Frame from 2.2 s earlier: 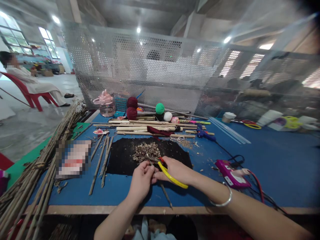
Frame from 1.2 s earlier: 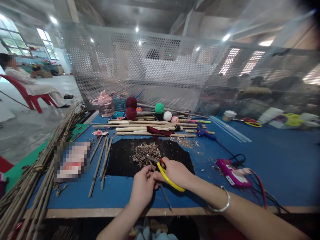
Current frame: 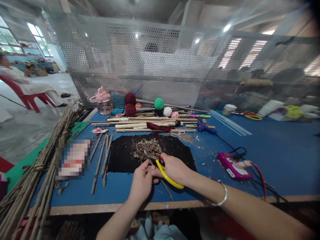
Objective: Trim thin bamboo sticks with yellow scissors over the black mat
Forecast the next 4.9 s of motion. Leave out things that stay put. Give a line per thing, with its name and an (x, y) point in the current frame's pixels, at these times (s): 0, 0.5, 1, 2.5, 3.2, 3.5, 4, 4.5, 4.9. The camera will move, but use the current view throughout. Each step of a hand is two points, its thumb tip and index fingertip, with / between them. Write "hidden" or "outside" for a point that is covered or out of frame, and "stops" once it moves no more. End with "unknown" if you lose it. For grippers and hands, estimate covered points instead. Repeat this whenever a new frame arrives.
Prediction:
yellow and red scissors: (161, 168) (161, 166) (163, 164) (162, 168) (163, 167) (161, 167) (161, 167) (162, 166) (170, 147)
thin dark bamboo stick: (161, 179) (161, 179) (158, 175) (160, 179) (158, 176) (158, 177) (158, 176) (155, 173) (135, 158)
left hand: (158, 166)/(158, 163) (158, 167)/(159, 159) (156, 164)/(154, 156) (159, 167)/(160, 164) (156, 163)/(157, 162) (155, 163)/(157, 164) (156, 164)/(158, 163) (155, 163)/(155, 161) (147, 157)/(143, 157)
right hand: (152, 173)/(161, 163) (152, 172)/(161, 162) (155, 167)/(165, 166) (153, 173)/(163, 167) (155, 174)/(162, 164) (153, 174)/(160, 162) (153, 173)/(162, 163) (154, 169)/(164, 169) (161, 148)/(168, 152)

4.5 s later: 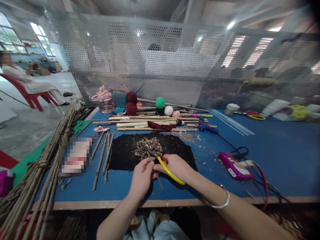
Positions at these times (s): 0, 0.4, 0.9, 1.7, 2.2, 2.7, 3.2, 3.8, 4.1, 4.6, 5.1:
yellow and red scissors: (163, 164) (171, 145) (170, 141) (162, 152) (163, 152) (162, 155) (162, 154) (161, 155) (163, 161) (162, 164) (160, 165)
thin dark bamboo stick: (155, 171) (135, 156) (136, 144) (148, 155) (157, 159) (156, 158) (159, 160) (157, 167) (155, 176) stops
left hand: (155, 161)/(156, 159) (148, 155)/(143, 155) (136, 148)/(139, 150) (150, 140)/(153, 144) (158, 146)/(158, 148) (158, 147)/(157, 154) (159, 149)/(161, 155) (158, 151)/(159, 152) (156, 159)/(156, 157) (153, 162)/(155, 160) (151, 161)/(153, 168)
right hand: (154, 167)/(165, 167) (161, 146)/(168, 151) (166, 141)/(172, 144) (155, 157)/(158, 146) (155, 160)/(159, 144) (153, 164)/(160, 152) (152, 162)/(159, 148) (153, 162)/(161, 154) (156, 168)/(165, 161) (155, 170)/(163, 162) (152, 172)/(160, 165)

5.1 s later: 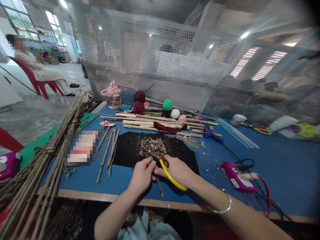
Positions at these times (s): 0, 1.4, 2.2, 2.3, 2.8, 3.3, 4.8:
left hand: (157, 161)/(158, 168) (156, 160)/(158, 162) (157, 159)/(159, 164) (158, 159)/(160, 163) (156, 158)/(156, 159) (161, 163)/(158, 163) (161, 162)/(157, 163)
right hand: (156, 172)/(164, 166) (154, 171)/(162, 162) (154, 170)/(162, 161) (155, 171)/(163, 162) (162, 167)/(169, 162) (158, 175)/(165, 158) (159, 171)/(168, 164)

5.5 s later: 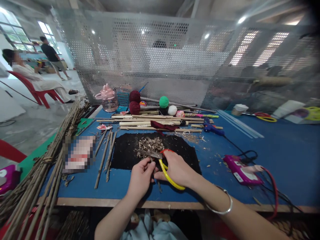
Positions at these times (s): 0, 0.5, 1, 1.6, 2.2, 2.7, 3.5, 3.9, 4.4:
yellow and red scissors: (163, 166) (162, 166) (162, 167) (167, 167) (164, 165) (164, 167) (162, 167) (163, 167) (172, 145)
thin dark bamboo stick: (155, 174) (155, 174) (158, 174) (157, 175) (156, 176) (155, 176) (156, 173) (156, 172) (134, 144)
left hand: (156, 162)/(157, 164) (155, 161)/(156, 163) (156, 161)/(155, 163) (158, 163)/(156, 166) (157, 164)/(158, 164) (156, 162)/(154, 165) (157, 164)/(157, 170) (156, 164)/(158, 160) (142, 146)/(141, 148)
right hand: (156, 176)/(163, 161) (155, 175)/(162, 160) (154, 172)/(165, 166) (158, 168)/(169, 167) (156, 169)/(164, 160) (157, 174)/(166, 163) (154, 174)/(163, 163) (155, 172)/(165, 166) (165, 148)/(172, 150)

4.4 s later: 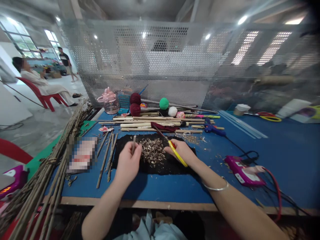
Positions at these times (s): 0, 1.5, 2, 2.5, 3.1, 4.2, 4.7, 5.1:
yellow and red scissors: (171, 147) (177, 146) (187, 142) (193, 140) (171, 166) (161, 170) (163, 171) (163, 169)
thin dark bamboo stick: (134, 145) (139, 133) (162, 133) (162, 161) (150, 173) (151, 176) (152, 176) (154, 175)
left hand: (141, 147)/(140, 149) (140, 135)/(142, 136) (160, 136)/(162, 138) (170, 162)/(170, 166) (148, 162)/(150, 162) (151, 164)/(150, 165) (152, 164)/(150, 163) (153, 164)/(152, 163)
right hand: (164, 149)/(172, 151) (169, 148)/(177, 151) (180, 141)/(183, 147) (184, 137)/(187, 144) (164, 171)/(168, 161) (153, 177)/(161, 162) (154, 177)/(164, 171) (154, 175)/(164, 168)

